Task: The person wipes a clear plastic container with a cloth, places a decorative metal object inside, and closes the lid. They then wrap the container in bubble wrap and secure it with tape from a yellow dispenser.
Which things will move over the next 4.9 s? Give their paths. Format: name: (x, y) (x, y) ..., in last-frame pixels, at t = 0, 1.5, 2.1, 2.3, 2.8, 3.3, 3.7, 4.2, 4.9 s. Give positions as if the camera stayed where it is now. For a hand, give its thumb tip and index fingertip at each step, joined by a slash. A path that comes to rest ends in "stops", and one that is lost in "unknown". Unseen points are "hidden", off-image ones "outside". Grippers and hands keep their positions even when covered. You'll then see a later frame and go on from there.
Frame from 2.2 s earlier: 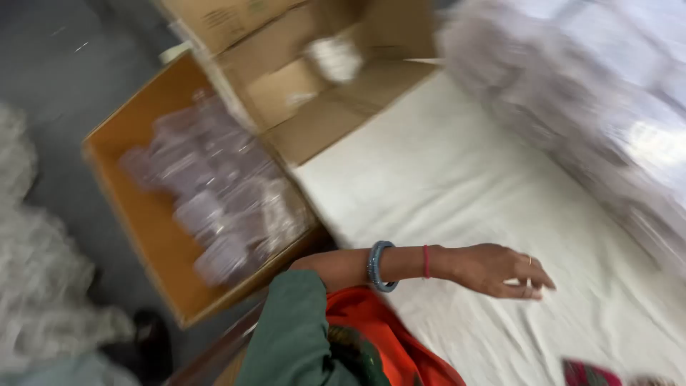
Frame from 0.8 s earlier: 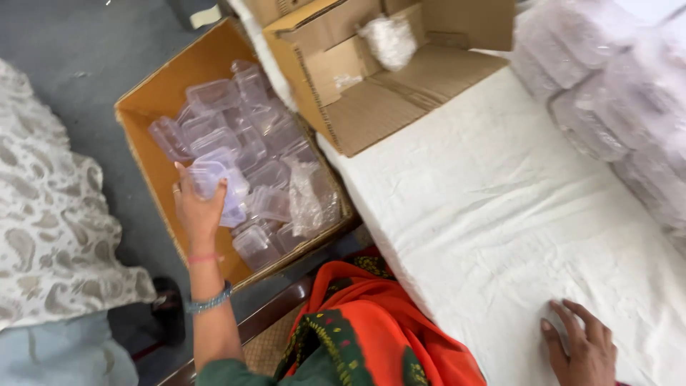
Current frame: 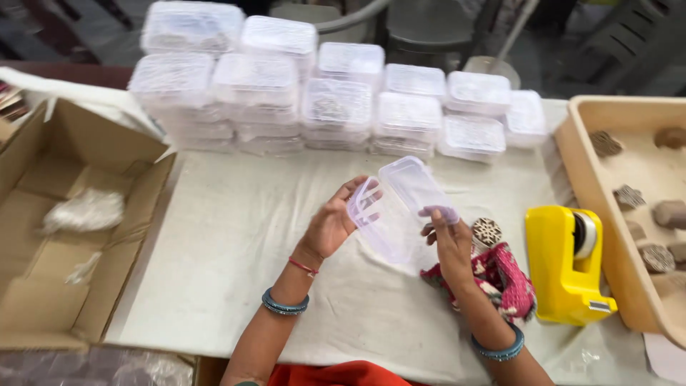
clear hinged plastic container: (399, 209) (386, 234) (387, 229) (384, 227) (375, 220) (375, 225) (375, 220) (380, 212) (372, 204)
pink floral cloth: (495, 281) (374, 215) (392, 212) (391, 208) (395, 206) (388, 197) (383, 197) (355, 233) (403, 212)
left hand: (339, 201)/(364, 177) (382, 229)/(390, 213) (375, 230)/(391, 220) (372, 215)/(391, 211) (350, 195)/(377, 191) (350, 196)/(382, 199) (348, 195)/(378, 198) (343, 186)/(369, 180) (362, 197)/(376, 194)
right hand: (434, 215)/(424, 212) (374, 223)/(369, 211) (398, 219)/(388, 202) (397, 215)/(394, 193) (398, 211)/(396, 195) (394, 205)/(389, 182) (389, 202)/(388, 182) (363, 238)/(360, 221) (408, 224)/(409, 210)

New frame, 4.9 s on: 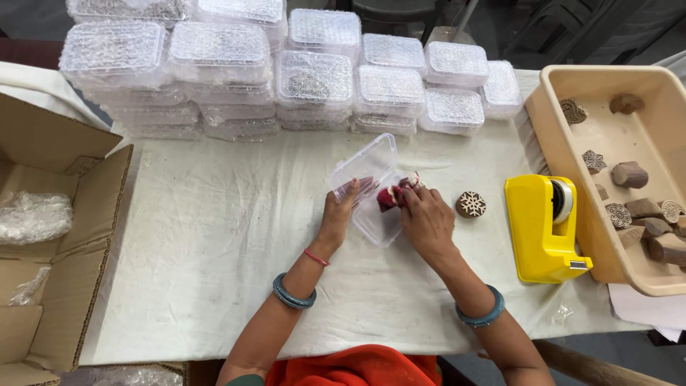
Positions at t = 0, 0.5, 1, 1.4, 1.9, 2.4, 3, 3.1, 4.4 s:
clear hinged plastic container: (371, 191) (356, 171) (348, 167) (345, 179) (339, 178) (371, 200) (392, 230) (386, 211) (384, 180)
pink floral cloth: (394, 195) (372, 191) (350, 214) (382, 259) (377, 229) (425, 204) (387, 236) (393, 216) (399, 229)
left hand: (358, 184)/(370, 179) (342, 177)/(363, 173) (329, 179)/(351, 170) (307, 169)/(332, 165) (301, 175)/(328, 167) (341, 175)/(363, 178) (376, 199)/(388, 180) (368, 195)/(380, 186) (362, 191)/(364, 177)
right hand: (404, 208)/(404, 194) (379, 201)/(377, 185) (351, 219)/(353, 215) (399, 238)/(386, 229) (388, 227)/(388, 211) (440, 199)/(439, 187) (397, 200)/(379, 197) (409, 190)/(391, 190) (417, 212)/(427, 185)

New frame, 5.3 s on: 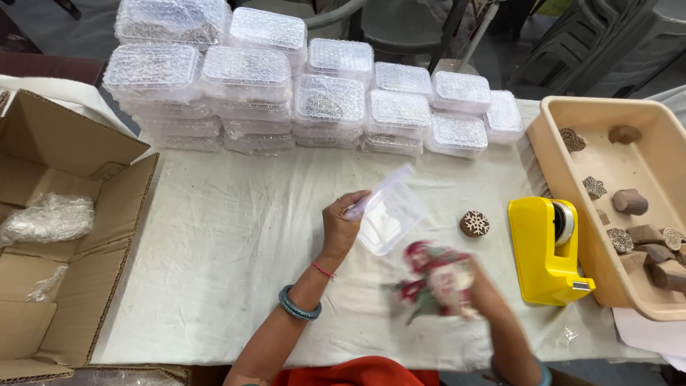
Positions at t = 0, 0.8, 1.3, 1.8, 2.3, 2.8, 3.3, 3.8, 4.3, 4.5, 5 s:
clear hinged plastic container: (385, 214) (378, 233) (376, 236) (388, 233) (382, 225) (384, 250) (373, 235) (374, 229) (384, 210) (393, 205) (393, 200)
pink floral cloth: (437, 281) (375, 211) (381, 212) (362, 234) (432, 220) (365, 216) (362, 228) (414, 247) (502, 273) stops
left hand: (367, 201)/(369, 191) (358, 217)/(355, 207) (356, 222)/(358, 218) (356, 217)/(358, 211) (362, 207)/(371, 213) (367, 231)/(372, 228) (347, 196)/(366, 195) (352, 199)/(356, 185) (356, 186)/(364, 176) (363, 186)/(368, 173) (382, 237)/(363, 192)
right hand: (448, 238)/(442, 226) (381, 199)/(385, 189) (389, 211)/(389, 202) (365, 231)/(363, 221) (446, 215)/(448, 203) (376, 211)/(369, 195) (378, 229)/(370, 223) (424, 237)/(419, 230) (455, 246)/(461, 225) (404, 249)/(403, 234) (419, 240)/(418, 221)

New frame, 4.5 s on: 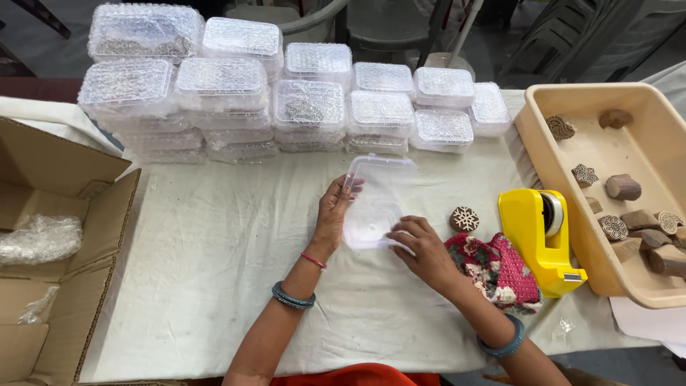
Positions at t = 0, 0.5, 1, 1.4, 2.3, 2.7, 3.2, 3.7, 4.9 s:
round snowflake-patterned block: (464, 219) (464, 219) (462, 220) (394, 215) (380, 214) (380, 214) (380, 214) (381, 211) (387, 197)
left hand: (349, 189)/(354, 175) (371, 238)/(350, 194) (371, 240)/(345, 192) (371, 241)/(345, 191) (371, 241)/(345, 191) (364, 233)/(332, 181) (371, 241)/(355, 196) (370, 245)/(355, 198) (372, 229)/(361, 173)
right hand: (393, 249)/(390, 234) (408, 239)/(406, 220) (452, 233)/(464, 199) (392, 228)/(396, 199) (417, 188)/(424, 178) (422, 196)/(417, 195) (402, 231)/(402, 197) (400, 243)/(401, 192) (402, 225)/(412, 184)

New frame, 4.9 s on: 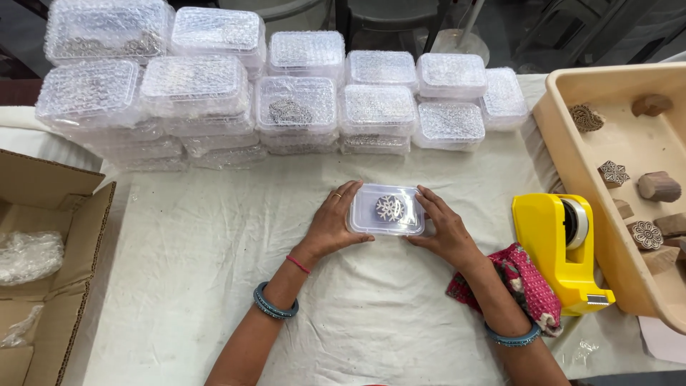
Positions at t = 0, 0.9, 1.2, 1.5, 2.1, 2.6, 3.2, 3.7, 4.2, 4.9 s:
bubble wrap sheet: hidden hidden outside outside outside outside (371, 251) (379, 242) stops
left hand: (373, 243)/(360, 182) outside/(96, 380) outside (165, 380)/outside outside outside (328, 211)/(338, 200) (311, 201)/(311, 202) (311, 204)/(312, 204) (316, 202)/(329, 185)
right hand: (406, 238)/(416, 192) (407, 218)/(407, 191) (417, 206)/(422, 185) (411, 206)/(416, 183) (409, 216)/(415, 189) (409, 216)/(414, 191) (394, 258)/(410, 209) (450, 206)/(443, 212) (449, 207)/(452, 223) (375, 258)/(386, 214)

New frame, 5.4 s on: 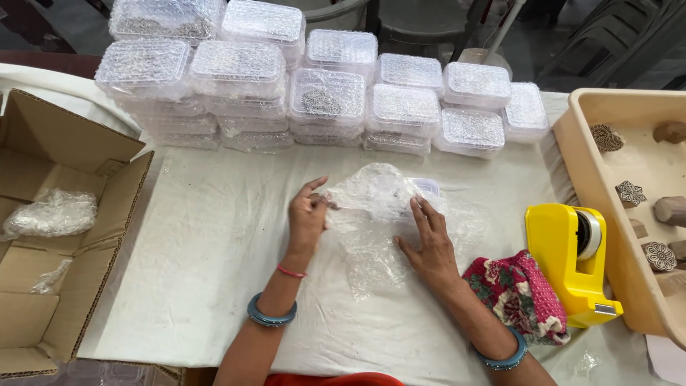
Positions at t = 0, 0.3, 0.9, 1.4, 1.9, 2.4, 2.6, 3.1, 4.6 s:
bubble wrap sheet: (386, 222) (387, 223) (396, 227) (405, 222) (404, 222) (369, 225) (378, 232) (386, 220) (384, 214)
left hand: (331, 199)/(326, 177) (318, 194)/(313, 176) (378, 212)/(381, 203) (387, 214)/(387, 207) (387, 214)/(385, 212) (264, 191)/(259, 172) (325, 224)/(327, 204) (353, 171)/(353, 171) (325, 157)/(325, 164)
right hand: (397, 240)/(413, 200) (399, 240)/(412, 200) (393, 240)/(407, 204) (391, 234)/(408, 217) (407, 226)/(412, 223) (407, 232)/(410, 224) (405, 235)/(405, 223) (412, 219)/(433, 200) (453, 168)/(470, 156)

